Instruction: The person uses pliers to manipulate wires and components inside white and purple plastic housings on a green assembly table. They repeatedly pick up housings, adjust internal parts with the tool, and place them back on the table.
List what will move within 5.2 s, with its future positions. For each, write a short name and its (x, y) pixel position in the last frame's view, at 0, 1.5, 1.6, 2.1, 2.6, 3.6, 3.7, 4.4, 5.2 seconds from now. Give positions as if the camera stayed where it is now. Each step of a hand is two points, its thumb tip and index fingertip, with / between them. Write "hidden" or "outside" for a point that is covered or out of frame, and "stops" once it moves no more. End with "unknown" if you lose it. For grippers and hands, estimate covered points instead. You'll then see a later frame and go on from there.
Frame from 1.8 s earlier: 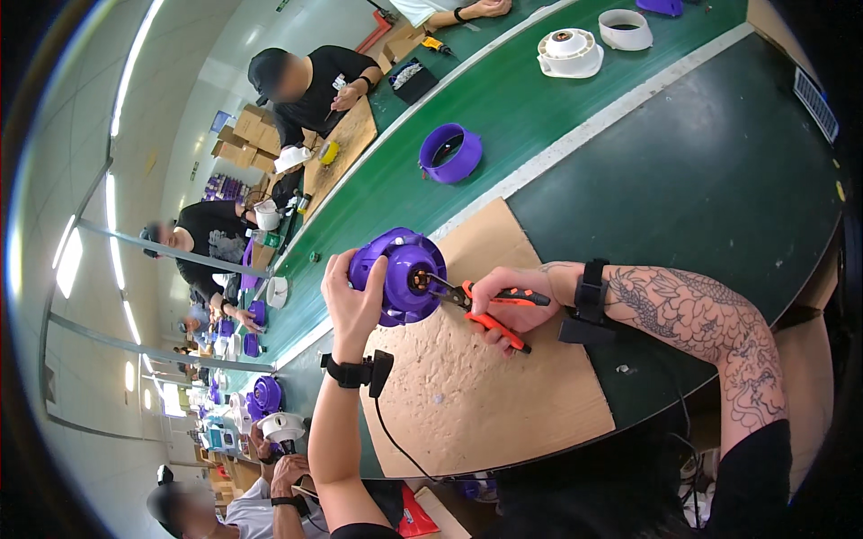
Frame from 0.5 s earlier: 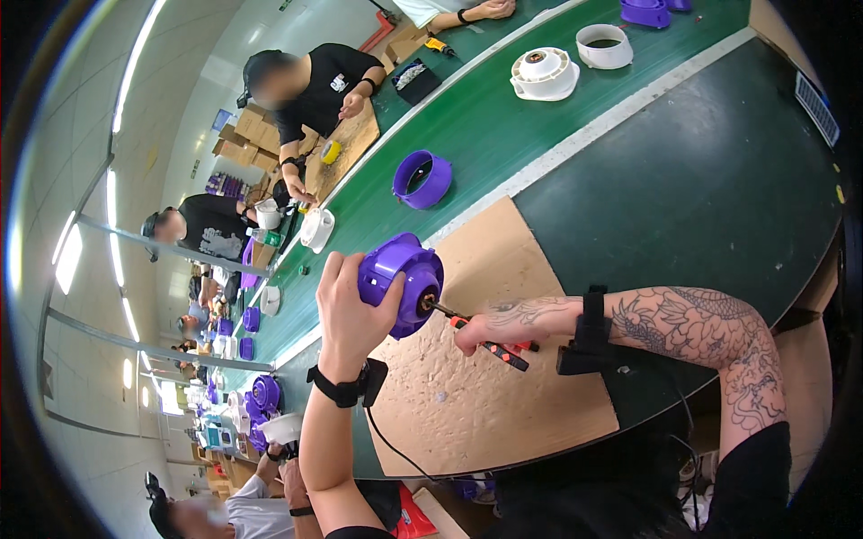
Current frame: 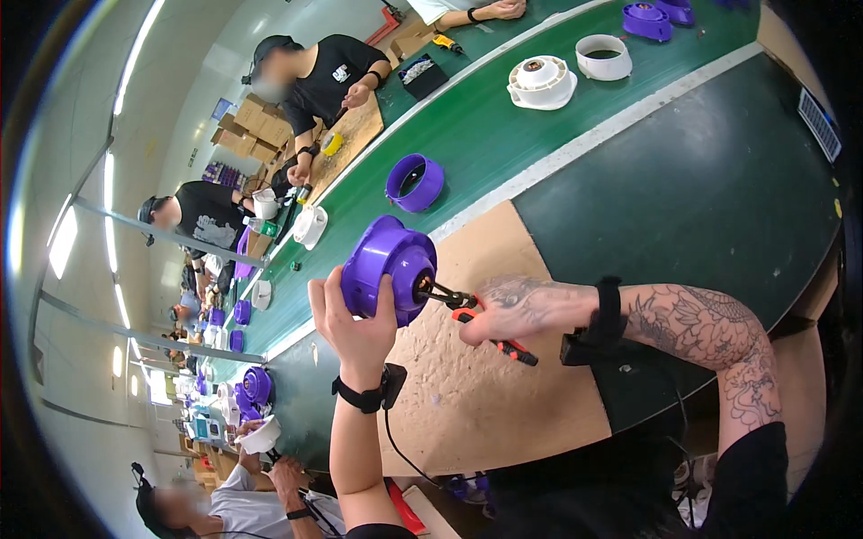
orange and black pliers: (475, 310) (488, 325) (490, 326) (484, 321) (481, 323) (481, 320) (480, 321) (487, 310) (479, 278)
purple plastic housing: (388, 272) (394, 288) (394, 288) (354, 259) (301, 147) stops
white plastic housing: (541, 82) (541, 82) (541, 82) (541, 82) (541, 82) (459, 153) (455, 160) (393, 214) (353, 316)
small wired motor stator: (423, 287) (458, 309) (451, 308) (409, 246) (364, 220) (340, 212) stops
small wired motor stator: (533, 65) (533, 65) (533, 65) (533, 65) (533, 65) (452, 130) (447, 136) (365, 218) (285, 373)
left hand: (385, 279)/(347, 269) (431, 336)/(430, 300) (436, 326)/(428, 295) (406, 257)/(398, 238) (377, 219)/(358, 216) (419, 178)/(420, 178) (417, 184)/(417, 181) (399, 252)/(371, 231) (393, 287)/(378, 262)
right hand: (473, 339)/(496, 335) (516, 330)/(504, 354) (512, 334)/(501, 359) (505, 329)/(493, 357) (493, 332)/(495, 356) (488, 333)/(490, 356) (488, 331)/(491, 355) (499, 319)/(495, 344) (498, 304)/(492, 265)

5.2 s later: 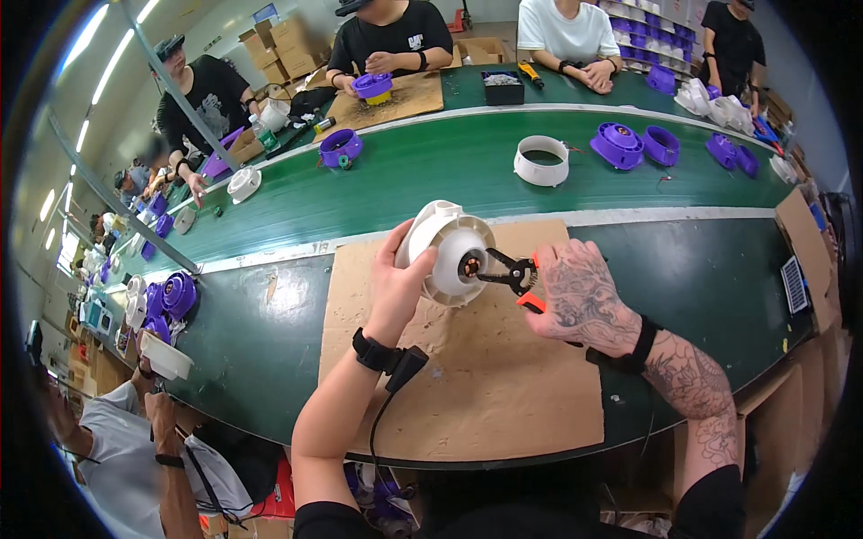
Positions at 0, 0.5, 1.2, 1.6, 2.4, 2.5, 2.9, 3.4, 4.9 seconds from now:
orange and black pliers: (530, 276) (519, 273) (505, 280) (508, 252) (527, 313) (524, 316) (538, 297) (532, 297) (541, 293)
white plastic housing: (446, 253) (443, 283) (440, 284) (420, 236) (406, 237) (406, 237) (401, 213) (333, 159) (402, 77)
purple plastic housing: (616, 144) (616, 144) (616, 144) (616, 144) (616, 144) (616, 144) (616, 144) (616, 144) (479, 186)
small wired motor stator: (471, 267) (426, 294) (413, 299) (388, 261) (459, 278) (463, 273) (451, 231) (384, 171) (470, 150)
left hand: (432, 251)/(419, 221) (432, 246)/(439, 237) (441, 249)/(440, 243) (426, 230)/(400, 210) (466, 298)/(480, 258) (478, 291)/(486, 263) (424, 254)/(413, 244) (380, 182)/(358, 176) (476, 203)/(460, 167)
right hand: (536, 305)/(548, 269) (552, 284)/(540, 251) (537, 291)/(528, 258) (514, 286)/(535, 259) (556, 337)/(522, 345) (552, 333)/(520, 344) (546, 315)/(518, 336) (543, 313)/(530, 333) (545, 310)/(535, 330)

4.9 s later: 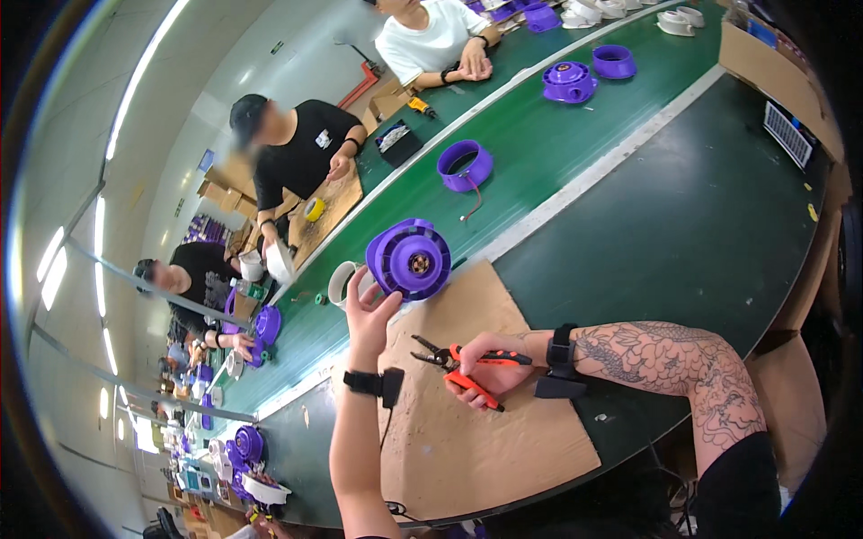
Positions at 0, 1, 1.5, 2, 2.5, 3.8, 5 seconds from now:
orange and black pliers: (453, 360) (457, 359) (458, 353) (465, 341) (469, 345) stops
purple plastic housing: (409, 260) (417, 200) (395, 245) (373, 355) (387, 351) (402, 344) (333, 402)
left hand: (393, 294)/(369, 269) (451, 233)/(435, 203) (366, 246)/(372, 243) (354, 338)/(374, 340) (363, 346)/(378, 350) (367, 342)/(383, 348) (303, 402)/(314, 389)
right hand: (462, 373)/(463, 392) (475, 368)/(464, 389) (462, 374)/(457, 385) (481, 358)/(474, 323) (491, 363)/(483, 335) (494, 367)/(489, 334) (478, 365)/(487, 365)

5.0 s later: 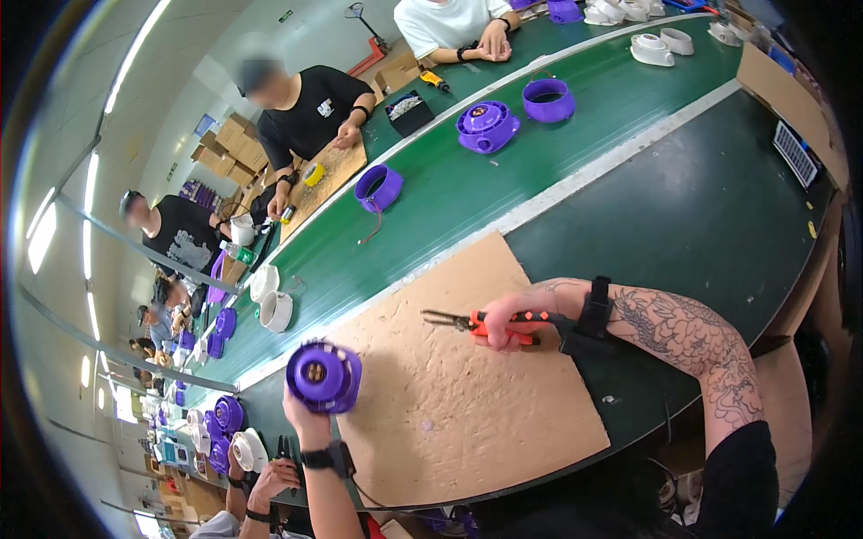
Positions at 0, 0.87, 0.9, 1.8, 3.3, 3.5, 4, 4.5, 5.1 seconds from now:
orange and black pliers: (476, 323) (475, 291) (478, 288) (452, 308) (441, 320) (448, 305) (452, 305) (458, 323) (452, 321)
purple plastic housing: (324, 376) (448, 528) (451, 525) hidden hidden hidden hidden hidden hidden
purple plastic housing: (487, 127) (487, 127) (487, 127) (487, 127) (369, 280) (390, 280) (391, 298) (380, 302) (354, 301)
small wired motor stator: (479, 112) (479, 112) (479, 112) (479, 112) (349, 296) (345, 320) (352, 340) (339, 356) (342, 329)
left hand: (289, 376)/(301, 363) (420, 538)/(429, 531) (429, 533)/(435, 527) (386, 253)/(388, 245) (355, 302)/(344, 279) (372, 311)/(359, 280) (375, 318)/(360, 286) (396, 323)/(357, 295) (325, 304)/(334, 298)
right hand: (485, 341)/(494, 342) (485, 286)/(487, 312) (486, 285)/(490, 311) (460, 316)/(454, 342) (444, 347)/(447, 341) (463, 327)/(465, 293) (476, 319)/(468, 292) (464, 354)/(477, 338) (471, 338)/(458, 344)

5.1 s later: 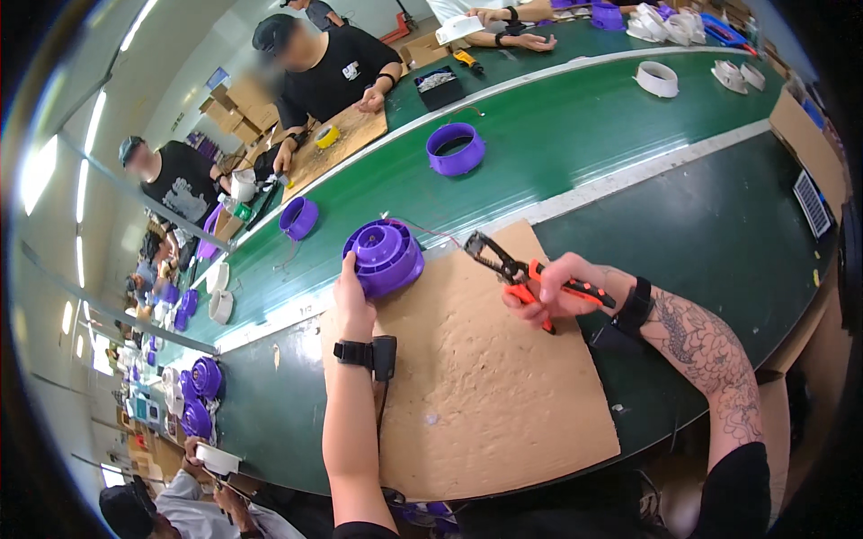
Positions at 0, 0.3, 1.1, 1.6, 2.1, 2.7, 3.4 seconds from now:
orange and black pliers: (523, 278) (518, 292) (510, 295) (510, 295) (531, 263) (523, 267) (523, 266)
purple plastic housing: (383, 256) (379, 245) (343, 227) (316, 124) stops
white plastic housing: (458, 28) (458, 28) (458, 28) (458, 28) (458, 28) (553, 96) (519, 121)
small wired motor stator: (475, 244) (446, 270) (375, 239) (294, 243) stops
left hand: (350, 254)/(359, 250) (429, 268)/(418, 234) (387, 240)/(374, 238) (461, 193)/(448, 174) (537, 157)/(525, 115) (513, 153)/(509, 114) (479, 147)/(472, 141)
right hand: (543, 297)/(523, 303) (546, 309)/(517, 325) (531, 304)/(505, 330) (521, 307)/(509, 334) (547, 277)/(524, 296) (535, 279)/(514, 300) (536, 278)/(513, 300)

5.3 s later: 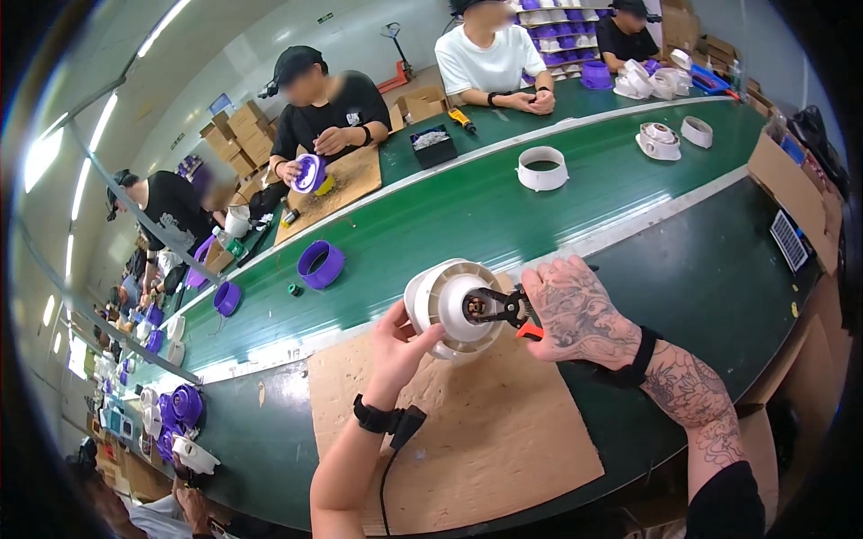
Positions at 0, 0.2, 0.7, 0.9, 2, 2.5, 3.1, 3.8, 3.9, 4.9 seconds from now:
orange and black pliers: (523, 310) (526, 313) (511, 331) (517, 329) (514, 333) (511, 337) (511, 335) (518, 336) (516, 339) (517, 322)
white plastic housing: (454, 310) (458, 310) (439, 328) (439, 326) (448, 312) (461, 318) (478, 312) (496, 311) (496, 311) (490, 290)
left hand: (441, 327)/(427, 294) (434, 323)/(423, 300) (416, 322)/(417, 303) (420, 317)/(419, 299) (438, 325)/(421, 300) (432, 321)/(425, 301) (435, 318)/(430, 299) (445, 322)/(436, 301) (447, 325)/(437, 302) (458, 312)/(432, 290)
right hand: (537, 328)/(543, 295) (535, 335)/(540, 301) (530, 350)/(533, 318) (533, 349)/(533, 316) (532, 355)/(531, 326) (533, 351)/(531, 321) (541, 347)/(533, 323) (539, 359)/(538, 326) (535, 362)/(535, 331) (537, 342)/(536, 313)

